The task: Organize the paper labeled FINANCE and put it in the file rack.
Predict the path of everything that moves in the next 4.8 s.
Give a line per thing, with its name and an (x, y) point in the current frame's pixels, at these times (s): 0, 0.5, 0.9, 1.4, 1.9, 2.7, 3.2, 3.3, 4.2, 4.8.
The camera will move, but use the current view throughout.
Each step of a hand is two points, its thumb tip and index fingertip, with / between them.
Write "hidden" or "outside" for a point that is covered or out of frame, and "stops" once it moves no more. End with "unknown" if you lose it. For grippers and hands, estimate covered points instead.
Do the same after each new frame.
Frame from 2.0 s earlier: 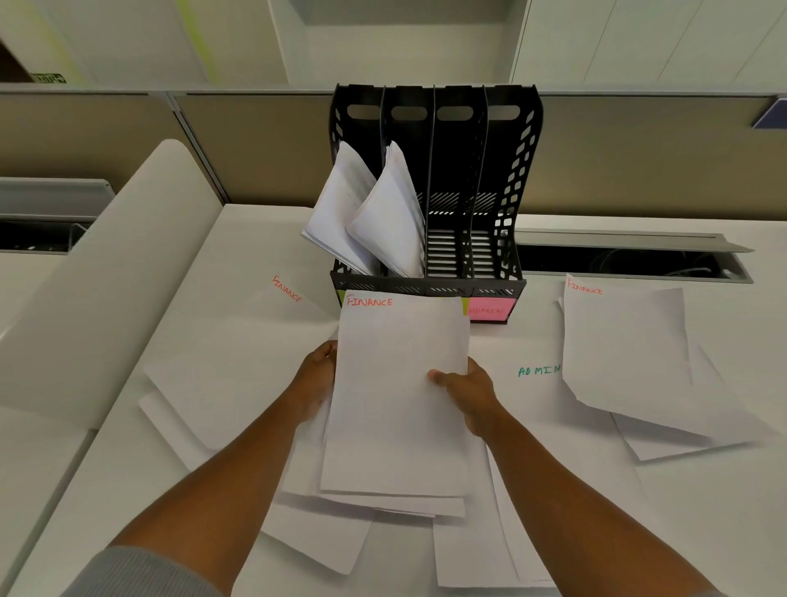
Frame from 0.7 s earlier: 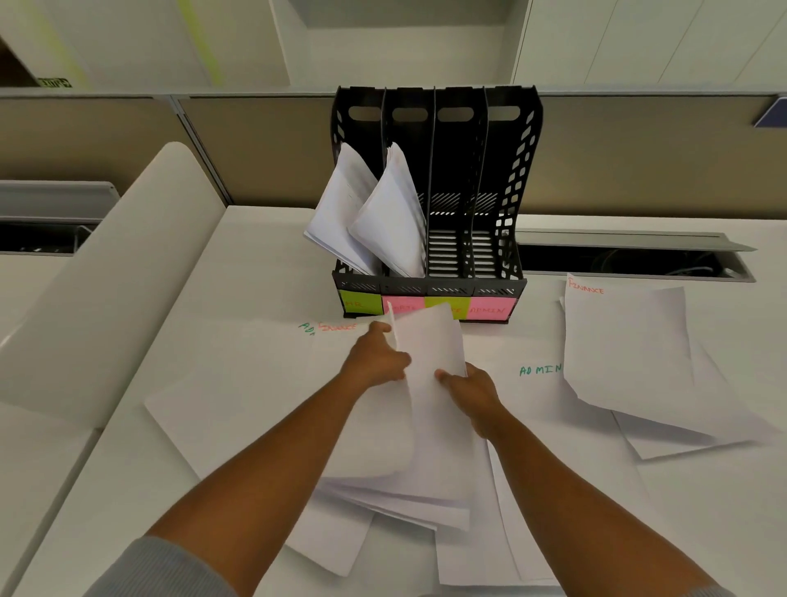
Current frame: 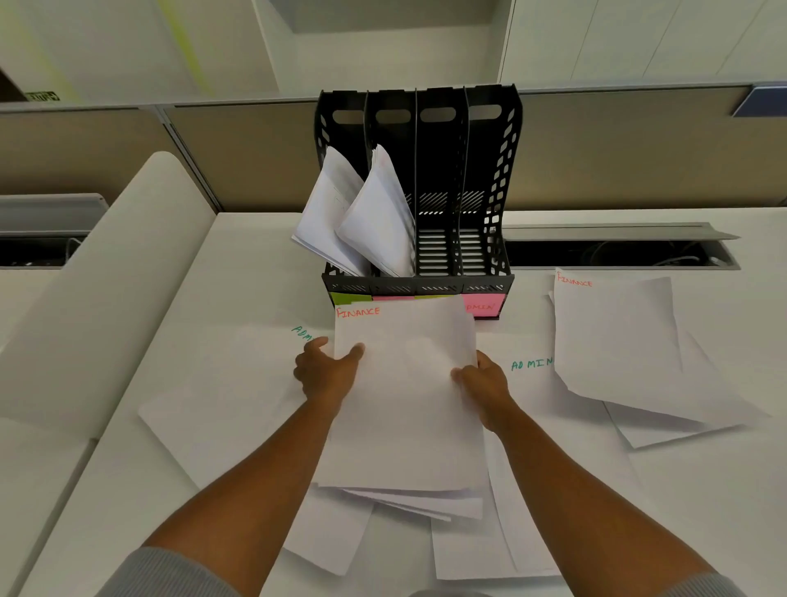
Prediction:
stack of FINANCE papers: (403, 406) (410, 370) (415, 282) (426, 296) (438, 385) (445, 418) (426, 422) (421, 427) (429, 411) (430, 401)
white sheet labeled FINANCE: (402, 396) (411, 366) (416, 283) (429, 297) (441, 385) (449, 417) (430, 422) (424, 427) hidden hidden
white sheet labeled FINANCE: (619, 343) (619, 343) (619, 343) (619, 343) (619, 343) (621, 340) (526, 370) (506, 380) (441, 396) (431, 397)
left hand: (361, 344)/(326, 342) (382, 331)/(372, 328) (400, 274)/(382, 268) (405, 284)/(387, 275) (420, 342)/(409, 338) (428, 376)/(414, 373) (410, 372)/(404, 374) (407, 365)/(404, 371) (403, 377)/(394, 372) (403, 375)/(397, 373)
right hand: (457, 375)/(454, 358) (447, 339)/(453, 327) (451, 271)/(455, 257) (462, 285)/(472, 274) (497, 326)/(510, 322) (558, 386)/(566, 379) (454, 370)/(456, 364) (428, 376)/(432, 371) (460, 375)/(473, 371) (474, 365)/(479, 358)

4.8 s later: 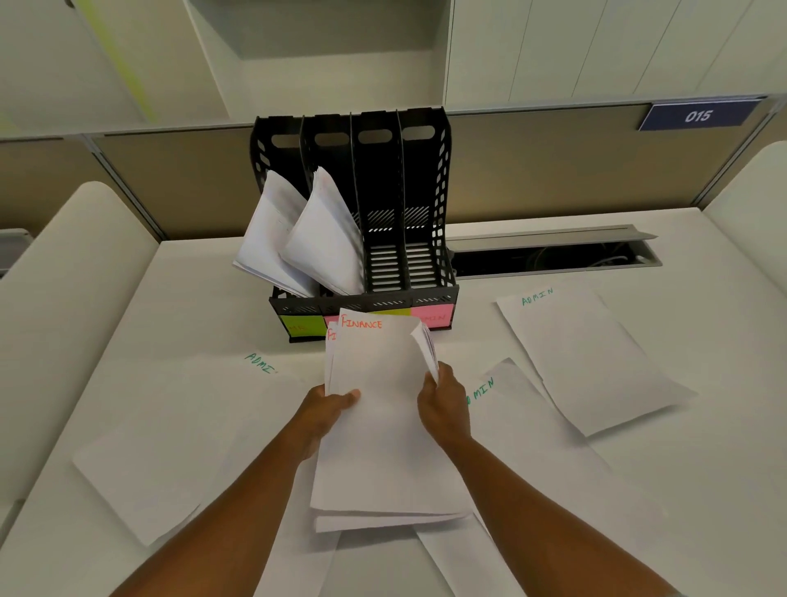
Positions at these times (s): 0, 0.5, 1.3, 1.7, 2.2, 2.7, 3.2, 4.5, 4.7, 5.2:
stack of FINANCE papers: (387, 416) (372, 356) (372, 310) (367, 314) (384, 314) (389, 262) (404, 191) (381, 218) (373, 224) (375, 235)
white sheet labeled FINANCE: (387, 412) (372, 352) hidden hidden hidden hidden hidden hidden hidden hidden
left hand: (358, 393)/(354, 391) (360, 330)/(341, 331) (341, 277)/(331, 274) (294, 259)/(322, 268) (360, 289)/(338, 278) (329, 297)/(312, 284) (384, 400)/(379, 387) (403, 419)/(395, 400) (399, 422)/(394, 397) (328, 369)/(325, 357)
right hand: (427, 376)/(432, 368) (410, 327)/(413, 321) (404, 298)/(418, 288) (404, 300)/(408, 302) (413, 306)/(417, 294) (443, 267)/(434, 275) (445, 216)/(436, 209) (387, 243)/(392, 227) (378, 257)/(390, 243) (357, 333)/(370, 330)

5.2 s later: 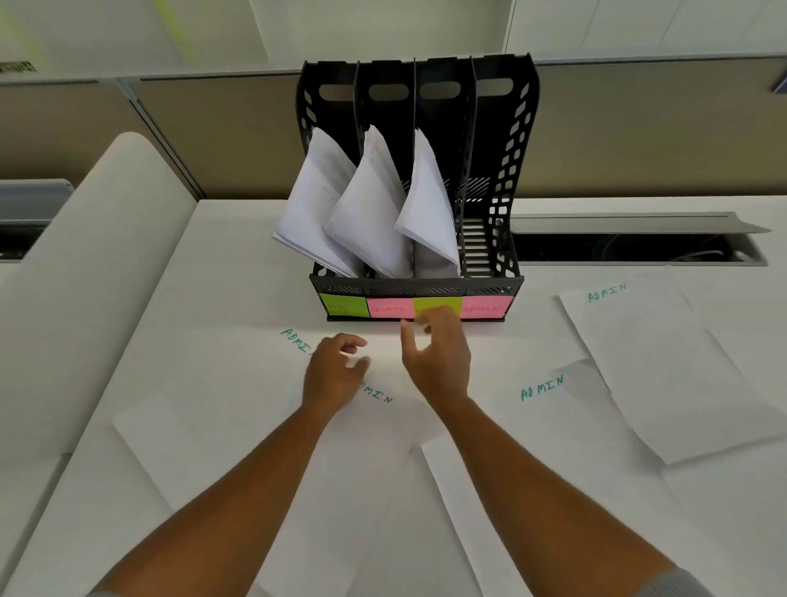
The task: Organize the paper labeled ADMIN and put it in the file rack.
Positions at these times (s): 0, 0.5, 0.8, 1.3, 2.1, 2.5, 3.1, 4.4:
white ADMIN papers: (338, 474) (314, 472) (323, 474) (316, 441) (352, 453) (345, 453) (365, 450) (403, 466)
white sheet labeled ADMIN: (215, 409) (212, 407) (227, 418) (255, 445) hidden hidden hidden hidden
white sheet labeled ADMIN: (480, 511) (480, 511) (480, 511) (480, 511) (480, 511) (480, 511) (470, 505) (424, 459)
white sheet labeled ADMIN: (590, 474) (590, 474) (590, 474) (590, 474) (590, 474) (590, 474) (552, 528) (557, 476)
left hand: (368, 356)/(365, 343) (270, 365)/(248, 351) (287, 373)/(250, 343) (285, 382)/(242, 352) (326, 382)/(321, 390) (310, 389)/(304, 394) (327, 393)/(327, 395) (385, 400)/(377, 393)
right hand: (404, 324)/(418, 321) (400, 412)/(406, 392) (406, 382)/(394, 376) (415, 376)/(409, 371) (415, 388)/(442, 365) (452, 457)/(437, 437) (440, 372)/(437, 368) (471, 394)/(497, 388)

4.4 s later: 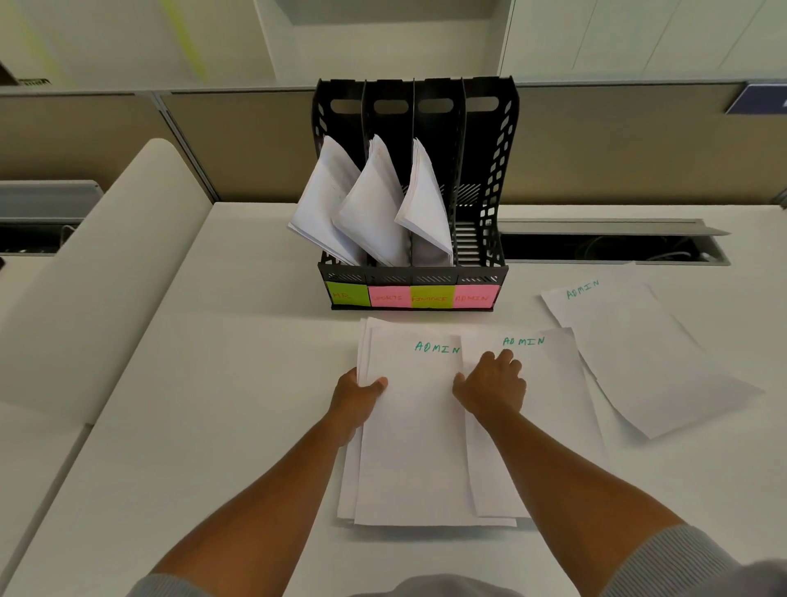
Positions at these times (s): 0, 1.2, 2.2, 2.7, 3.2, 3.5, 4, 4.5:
white ADMIN papers: (400, 422) (485, 430) (494, 414) (464, 418) (464, 416) (455, 407) (442, 384) (429, 361)
white sheet labeled ADMIN: (531, 422) (487, 423) (491, 403) (433, 413) hidden hidden hidden hidden
white sheet labeled ADMIN: (642, 347) (642, 347) (639, 352) (516, 391) (464, 397) (455, 394) (440, 378) (428, 352)
left hand: (384, 376)/(376, 372) (455, 376)/(443, 375) (455, 363)/(446, 358) (442, 365)/(440, 358) (435, 344)/(430, 361) (427, 366)/(416, 368) (402, 357)/(396, 354) (406, 339)/(389, 340)
right hand: (462, 372)/(485, 368) (560, 372)/(570, 359) (591, 365)/(599, 362) (464, 358)/(473, 362) (421, 367)/(433, 383) (463, 361)/(472, 355) (497, 340)/(501, 353) (464, 348)/(470, 330)

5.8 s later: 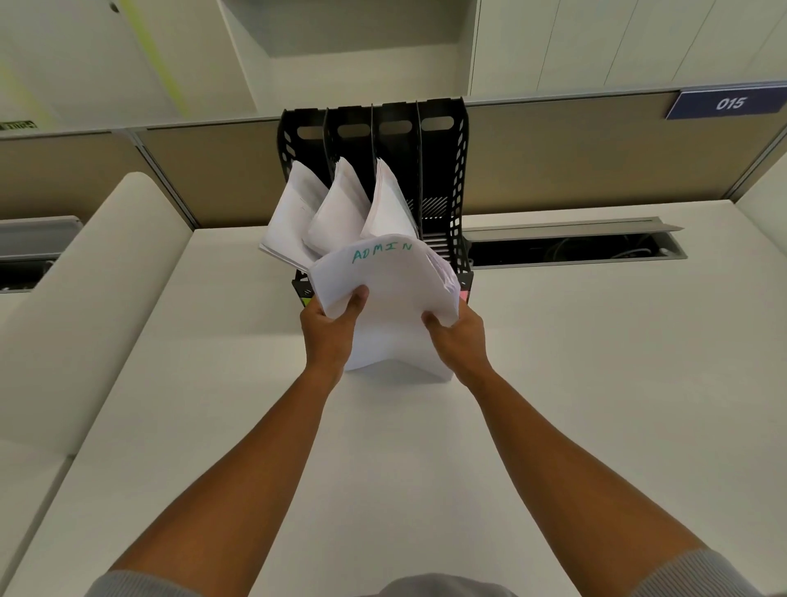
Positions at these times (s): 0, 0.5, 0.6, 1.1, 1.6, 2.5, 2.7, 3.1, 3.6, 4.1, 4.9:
white ADMIN papers: (391, 305) (389, 307) (390, 316) (393, 306) (384, 282) (387, 304) (387, 303) (384, 304) (445, 192) (464, 161) (456, 173)
left hand: (364, 287)/(346, 278) (327, 249)/(339, 261) (316, 236)/(336, 256) (344, 248)/(347, 261) (363, 298)/(344, 288) (359, 321)/(346, 314) (357, 320)/(345, 313) (355, 323)/(346, 320) (369, 333)/(369, 325) (395, 366)/(386, 348) (400, 372)/(390, 346)
right hand: (426, 310)/(434, 293) (426, 316)/(432, 299) (425, 317)/(429, 299) (432, 310)/(436, 298) (420, 289)/(427, 272) (423, 312)/(427, 297) (423, 309)/(429, 293) (423, 306)/(426, 298) (498, 213)/(484, 210) (507, 205)/(493, 183) (484, 196)/(473, 183)

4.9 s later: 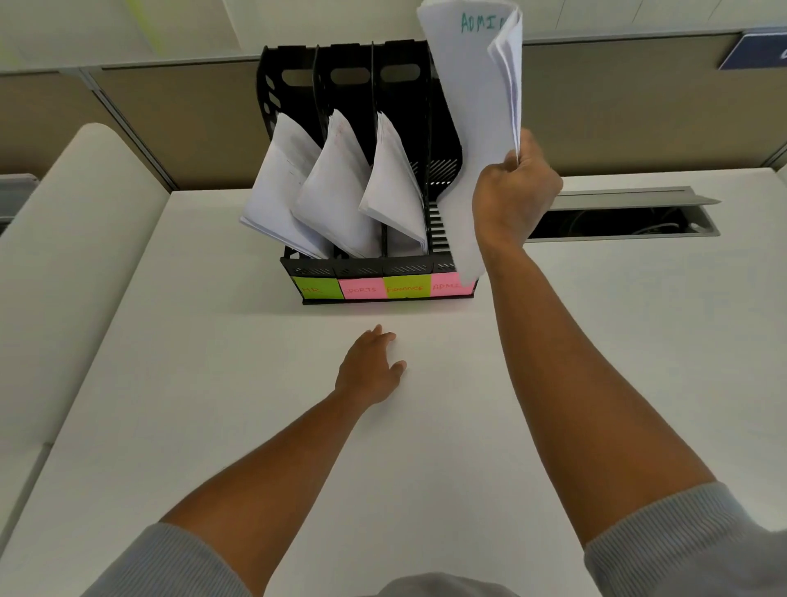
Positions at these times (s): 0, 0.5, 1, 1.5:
white ADMIN papers: (477, 135) (454, 133) (445, 148) (444, 175)
left hand: (402, 359)/(390, 330) (403, 345)/(394, 316) (403, 338)/(393, 311) (404, 332)/(393, 303)
right hand: (511, 165)/(497, 148) (479, 160)/(469, 147) (447, 193)/(456, 175) (447, 203)/(462, 195)

